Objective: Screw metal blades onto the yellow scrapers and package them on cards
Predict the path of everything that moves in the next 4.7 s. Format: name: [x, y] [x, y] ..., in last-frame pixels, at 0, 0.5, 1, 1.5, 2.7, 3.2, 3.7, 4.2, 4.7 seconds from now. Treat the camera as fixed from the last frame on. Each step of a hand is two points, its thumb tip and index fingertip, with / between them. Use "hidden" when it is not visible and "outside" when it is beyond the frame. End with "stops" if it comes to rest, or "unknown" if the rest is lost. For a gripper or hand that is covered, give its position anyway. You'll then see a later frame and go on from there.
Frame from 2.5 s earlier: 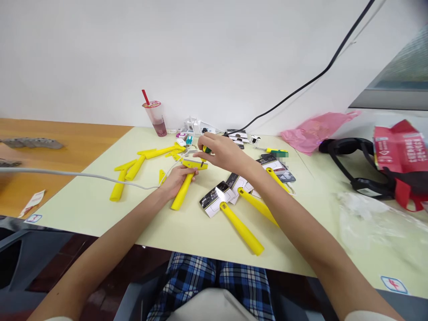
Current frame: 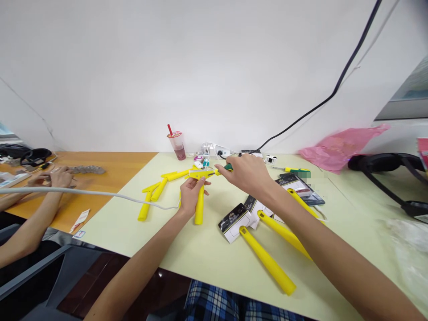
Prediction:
green and yellow screwdriver: [227, 168] [213, 162] [230, 146] [260, 138] [255, 155] [268, 173] [264, 171] [259, 177] [231, 195]
yellow scraper: [200, 198] [191, 182] [187, 170] [204, 192] [209, 200] [210, 199] [205, 193] [199, 186] [191, 180]
black and white packaging card: hidden hidden hidden hidden hidden hidden [253, 173] [240, 163] [211, 185]
left hand: [208, 176]/[205, 175] [195, 160]/[195, 164] [189, 148]/[187, 151] [211, 170]/[211, 172] [217, 177]/[219, 184] [215, 176]/[217, 182] [207, 172]/[209, 176] [194, 164]/[196, 171] [183, 163]/[183, 163]
right hand: [218, 165]/[230, 170] [210, 162]/[225, 166] [228, 143]/[231, 146] [247, 145]/[257, 153] [255, 159]/[254, 158] [275, 170]/[263, 170] [261, 181]/[260, 172] [263, 176]/[255, 176] [242, 190]/[227, 194]

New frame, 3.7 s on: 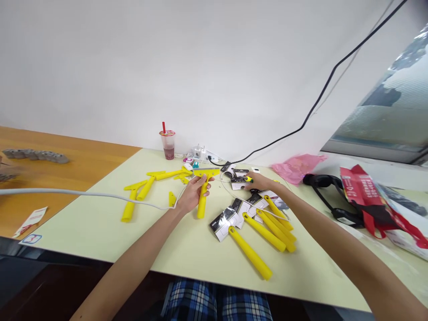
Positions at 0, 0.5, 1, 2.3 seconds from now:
green and yellow screwdriver: [248, 179] [247, 184] [228, 197] [229, 186]
yellow scraper: [203, 194] [196, 187] [187, 181] [212, 196]
black and white packaging card: [239, 180] [232, 170] [209, 187] [212, 191]
left hand: [208, 175]/[207, 179] [194, 166]/[194, 172] [181, 164]/[183, 164] [205, 174]/[202, 170]
right hand: [245, 188]/[244, 179] [251, 183]/[245, 182] [237, 193]/[225, 196] [235, 190]/[233, 191]

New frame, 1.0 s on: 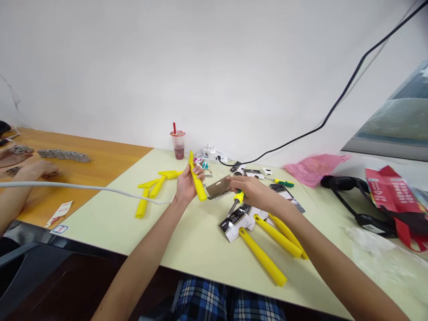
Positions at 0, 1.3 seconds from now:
green and yellow screwdriver: [239, 198] [240, 187]
yellow scraper: [197, 180] [222, 196]
left hand: [192, 164]/[193, 164] [215, 174]/[212, 170]
right hand: [248, 194]/[235, 197] [246, 191]/[244, 191]

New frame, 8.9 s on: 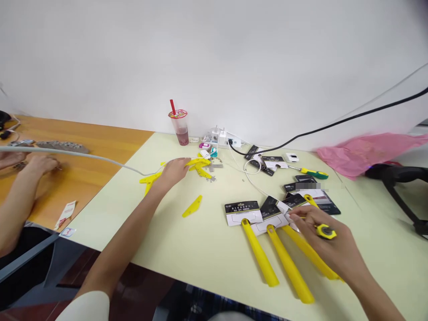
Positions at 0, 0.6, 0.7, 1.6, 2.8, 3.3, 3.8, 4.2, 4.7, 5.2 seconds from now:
green and yellow screwdriver: [325, 231] [295, 216] [295, 215] [300, 192] [269, 203] [266, 206] stops
yellow scraper: [189, 165] [188, 161] [188, 160] [274, 197] [261, 223] [265, 231] [266, 233] [265, 236] stops
flat yellow clamp plate: [193, 207] [193, 207] [193, 207] [193, 207] [224, 195] [239, 201] [246, 199] [251, 205] stops
right hand: [292, 217]/[315, 236] [264, 203]/[286, 221] [264, 201]/[286, 219] [274, 188]/[282, 199] [253, 209]/[261, 213] [252, 214]/[260, 214] [249, 216]/[258, 214] stops

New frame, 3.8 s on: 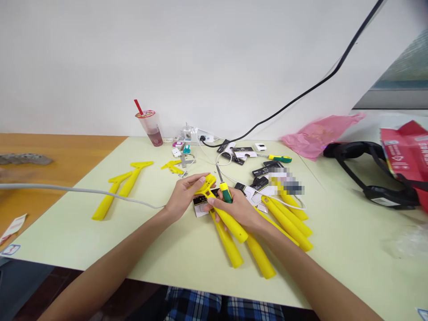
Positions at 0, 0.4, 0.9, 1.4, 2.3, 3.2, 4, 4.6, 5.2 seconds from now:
green and yellow screwdriver: [225, 189] [225, 189] [225, 188] [225, 189] [232, 185] [233, 187] [246, 182] [245, 183] [234, 186]
yellow scraper: [225, 214] [226, 219] [226, 219] [227, 221] [230, 219] [228, 218] [235, 208] [235, 210] [233, 218]
flat yellow clamp plate: [207, 185] [209, 189] [210, 189] [210, 191] [211, 187] [211, 187] [226, 177] [223, 179] [213, 188]
metal scraper blade: hidden hidden hidden hidden hidden [200, 167] [213, 168] [218, 172] [213, 180]
left hand: [207, 178]/[211, 174] [210, 184]/[216, 177] [209, 183]/[215, 180] [211, 186]/[219, 182] [191, 171]/[193, 166] [195, 168]/[193, 165] [201, 172]/[199, 166] [205, 177]/[205, 171] [208, 182]/[208, 177]
right hand: [206, 199]/[220, 199] [207, 196]/[217, 199] [206, 198]/[217, 198] [206, 197]/[217, 199] [213, 189]/[227, 197] [214, 189]/[227, 196] [224, 180]/[240, 188] [221, 182]/[239, 190] [212, 192]/[231, 196]

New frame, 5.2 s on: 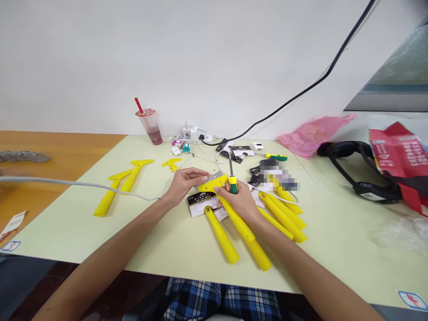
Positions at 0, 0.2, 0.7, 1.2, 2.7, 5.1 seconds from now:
green and yellow screwdriver: [233, 182] [232, 182] [231, 183] [232, 183] [236, 181] [256, 176]
yellow scraper: [232, 211] [233, 212] [232, 214] [232, 214] [233, 212] [242, 205]
flat yellow clamp plate: [213, 184] [213, 184] [212, 186] [212, 185] [218, 181] [231, 173]
metal scraper blade: [213, 177] [213, 177] [212, 178] [212, 179] [218, 176] [231, 166]
right hand: [212, 187]/[230, 191] [212, 188]/[229, 191] [210, 191]/[227, 194] [211, 189]/[228, 193] [218, 180]/[229, 190] [232, 179]/[242, 180]

